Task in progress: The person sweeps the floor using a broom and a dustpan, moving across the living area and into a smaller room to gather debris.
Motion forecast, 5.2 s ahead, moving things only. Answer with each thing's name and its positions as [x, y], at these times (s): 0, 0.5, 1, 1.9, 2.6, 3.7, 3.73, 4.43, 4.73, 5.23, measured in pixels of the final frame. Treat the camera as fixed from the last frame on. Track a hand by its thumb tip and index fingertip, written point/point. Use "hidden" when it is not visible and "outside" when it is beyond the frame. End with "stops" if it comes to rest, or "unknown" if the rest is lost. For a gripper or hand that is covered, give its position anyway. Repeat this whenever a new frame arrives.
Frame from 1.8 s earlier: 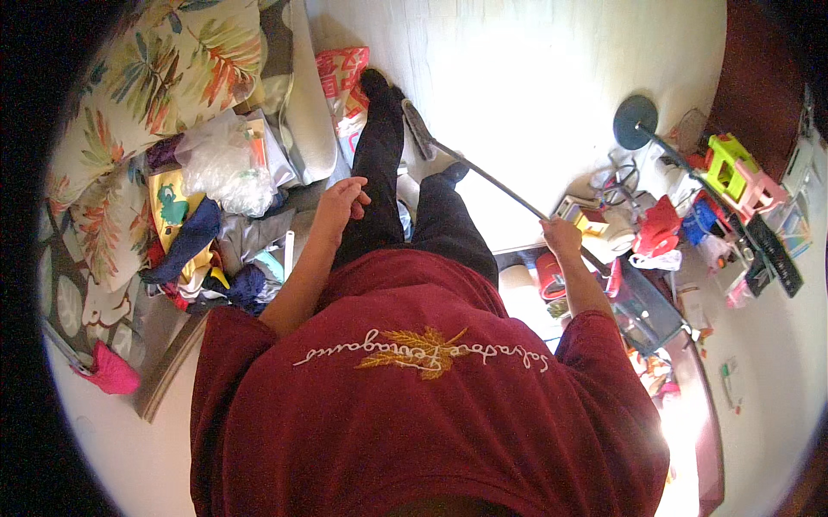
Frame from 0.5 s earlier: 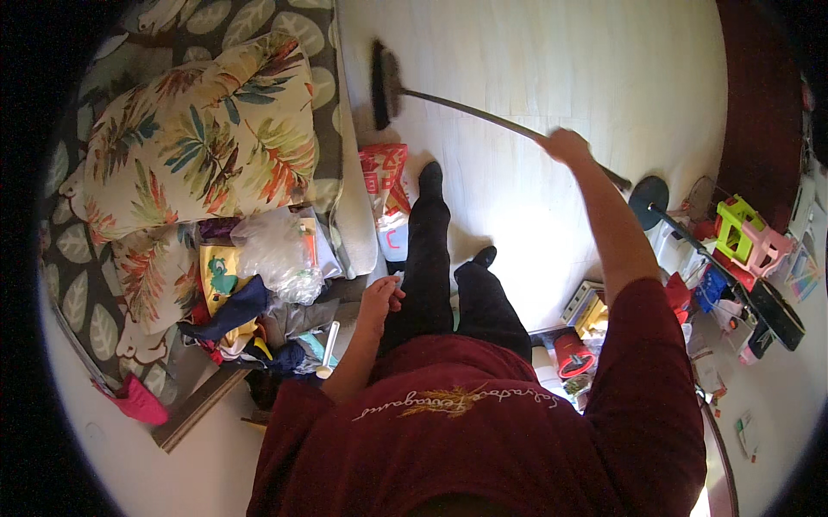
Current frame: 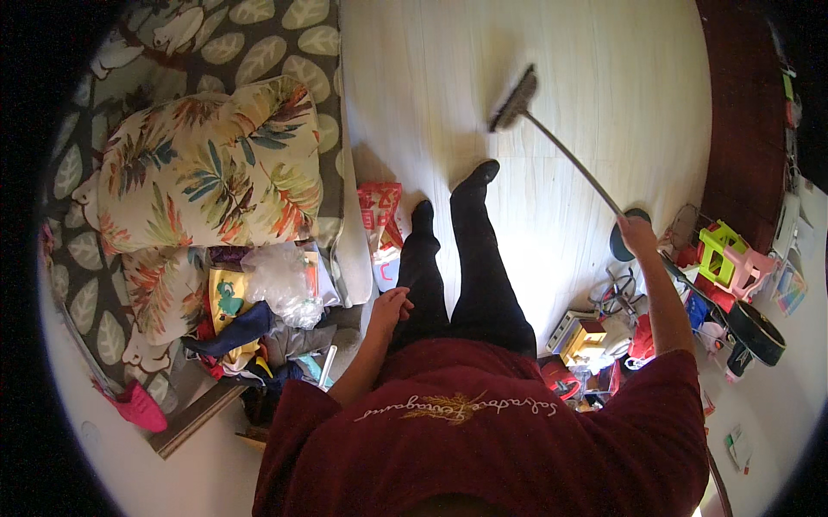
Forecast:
long-handled broom: [567, 154] [452, 84] [623, 142] outside [429, 20] outside outside [567, 70] [485, 48] [618, 117]
left hand: [402, 293]/[408, 290] [434, 273]/[439, 271] [475, 197]/[477, 199] [350, 102]/[358, 110] [355, 90]/[364, 97] [359, 126]/[367, 118] [358, 126]/[366, 118] [360, 118]/[371, 111] [366, 129]/[375, 123] [377, 142]/[381, 136]
right hand: [617, 216]/[627, 226] [496, 103]/[508, 109] [658, 199]/[663, 214] outside/[503, 3] [488, 57]/[504, 79] outside outside/[483, 0] [604, 142]/[605, 165] [517, 85]/[526, 98] [644, 162]/[649, 178]

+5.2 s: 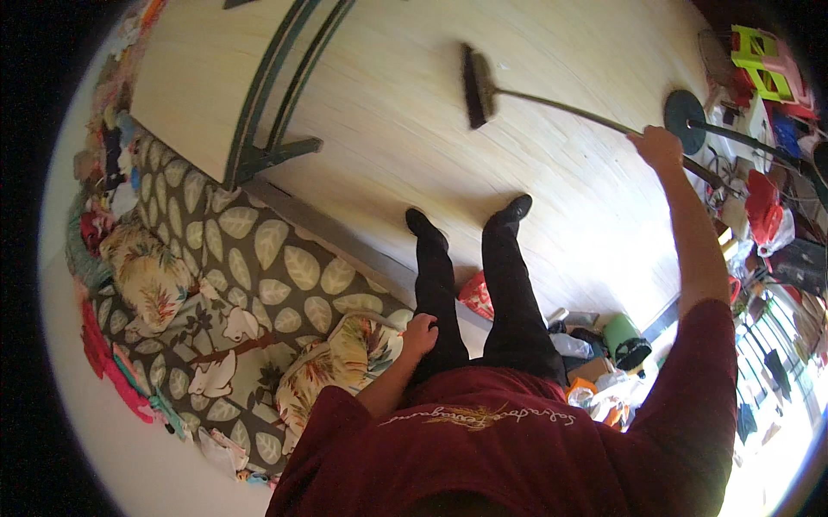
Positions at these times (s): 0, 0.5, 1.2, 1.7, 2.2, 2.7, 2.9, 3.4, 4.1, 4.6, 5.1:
long-handled broom: [569, 110] [420, 107] [528, 81] [407, 92] [321, 94] [326, 97] [337, 100] [302, 107] [252, 110] [333, 99] [305, 101]
left hand: [434, 329]/[433, 319] [417, 259]/[412, 246] [284, 141]/[285, 137] [233, 107]/[220, 100] [231, 111]/[230, 92] [231, 112]/[228, 96] [232, 112]/[228, 96] [227, 118]/[223, 100] [218, 122]/[210, 107] [230, 112]/[220, 96] [220, 119]/[212, 106]
right hand: [630, 136]/[649, 140] [475, 145]/[478, 143] [605, 155]/[607, 151] [465, 113]/[472, 113] [335, 99]/[336, 97] [357, 104]/[354, 98] [384, 106]/[389, 109] [330, 120]/[339, 122] [276, 133]/[277, 133] [384, 113]/[390, 116] [341, 113]/[344, 110]

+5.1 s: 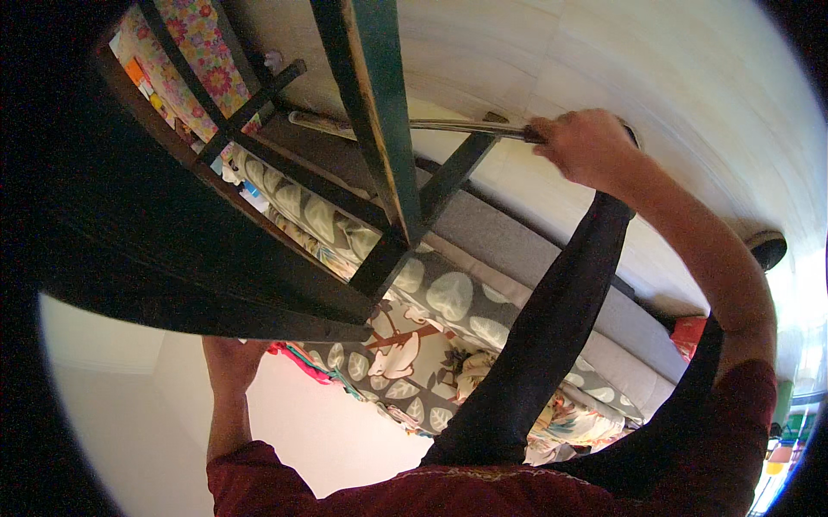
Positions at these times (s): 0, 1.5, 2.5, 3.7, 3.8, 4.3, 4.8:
long-handled broom: [440, 124] [463, 96] [436, 125] [447, 72] [440, 95] [440, 97] [485, 73]
left hand: [276, 328]/[247, 300] [281, 333]/[245, 301] [275, 338]/[247, 310] [277, 328]/[256, 304] [280, 336]/[258, 310] [267, 353]/[246, 332] [264, 346]/[242, 321]
right hand: [542, 149]/[545, 129] [593, 118]/[587, 99] [477, 146]/[481, 134] [526, 82]/[511, 61] [513, 107]/[501, 88] [452, 102]/[448, 95] [433, 83]/[435, 77]

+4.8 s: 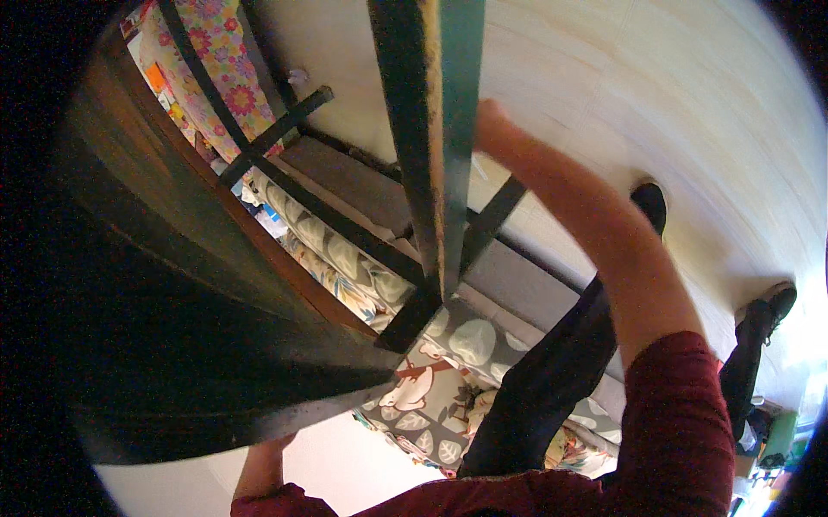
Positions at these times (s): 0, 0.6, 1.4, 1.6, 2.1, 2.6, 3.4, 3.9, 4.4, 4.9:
long-handled broom: [522, 133] [663, 108] [684, 186] [794, 288] [573, 400] [727, 408] outside hidden hidden hidden
left hand: [290, 397]/[268, 373] [320, 381]/[283, 348] [329, 363]/[280, 356] [332, 360]/[285, 352] [334, 352]/[290, 332] [338, 359]/[297, 322] [351, 343]/[320, 322] [539, 458]/[534, 439] outside/[581, 503] outside
right hand: [466, 136]/[466, 129] [803, 260]/[803, 209] [747, 356]/[758, 321] [746, 482]/[766, 457] [671, 447]/[687, 422] unknown

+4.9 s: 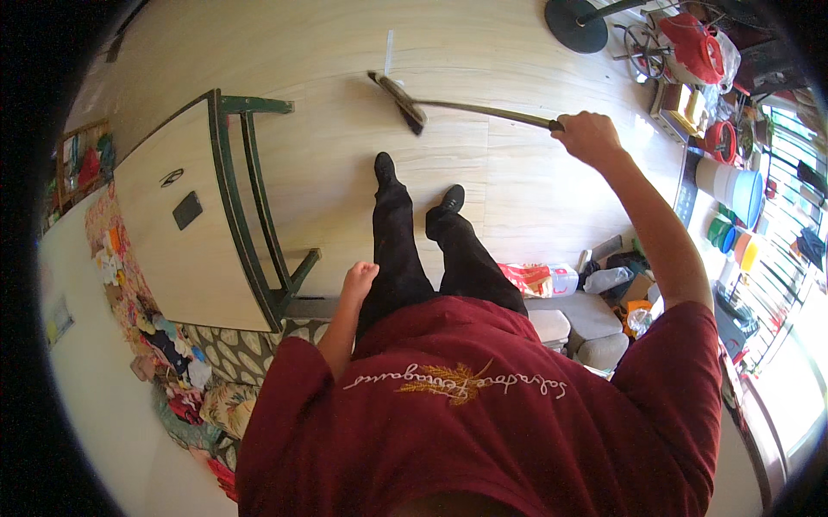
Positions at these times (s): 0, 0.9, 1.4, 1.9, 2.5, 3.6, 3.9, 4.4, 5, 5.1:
long-handled broom: [468, 109] [523, 239] [477, 166] [402, 109] [449, 199] [596, 171] [639, 226] [631, 200] [589, 85] [598, 91]
left hand: [376, 266]/[372, 269] [315, 208]/[315, 212] [312, 219]/[313, 223] [312, 210]/[313, 214] [300, 203]/[301, 207] [369, 214]/[367, 216] [430, 210]/[425, 213] [440, 203]/[435, 205] [410, 140]/[405, 144] [412, 141]/[407, 145]
right hand: [561, 136]/[573, 131] [536, 303]/[538, 308] [458, 200]/[459, 201] [413, 197]/[434, 178] [452, 226]/[456, 233] [567, 258]/[580, 237] [630, 264]/[628, 261] [605, 210]/[604, 213] [593, 158]/[588, 144] [602, 167]/[599, 152]

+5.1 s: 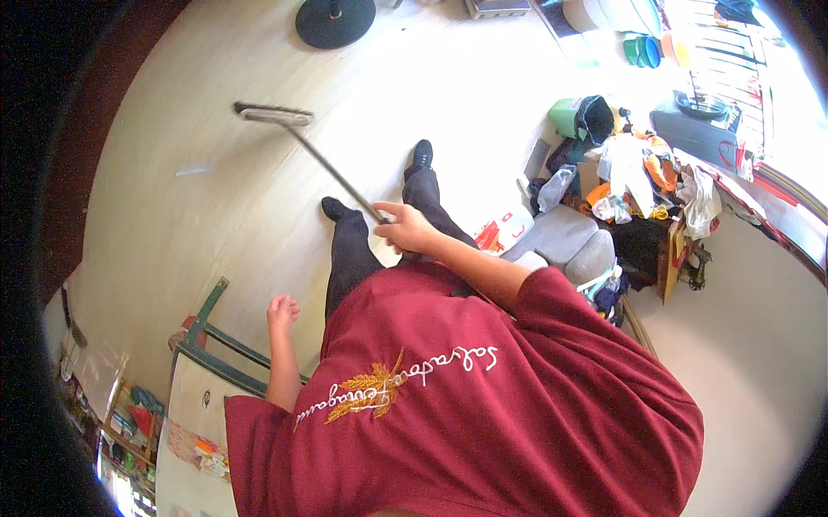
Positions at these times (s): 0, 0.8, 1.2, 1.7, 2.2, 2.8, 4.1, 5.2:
long-handled broom: [326, 165] [565, 85] [475, 80] [439, 83] [475, 26] [406, 67] [216, 122] [252, 202]
left hand: [286, 295]/[288, 296] [379, 226]/[377, 229] [380, 226]/[379, 229] [356, 241]/[356, 244] [381, 255]/[382, 257] [337, 243]/[341, 244] [305, 306]/[312, 304] [291, 308]/[298, 305]
right hand: [380, 230]/[378, 205] [562, 97]/[565, 99] [465, 128]/[466, 122] [501, 147]/[492, 131] [483, 56]/[485, 57] [427, 108]/[430, 93] [218, 117]/[220, 115] [258, 185]/[262, 185]

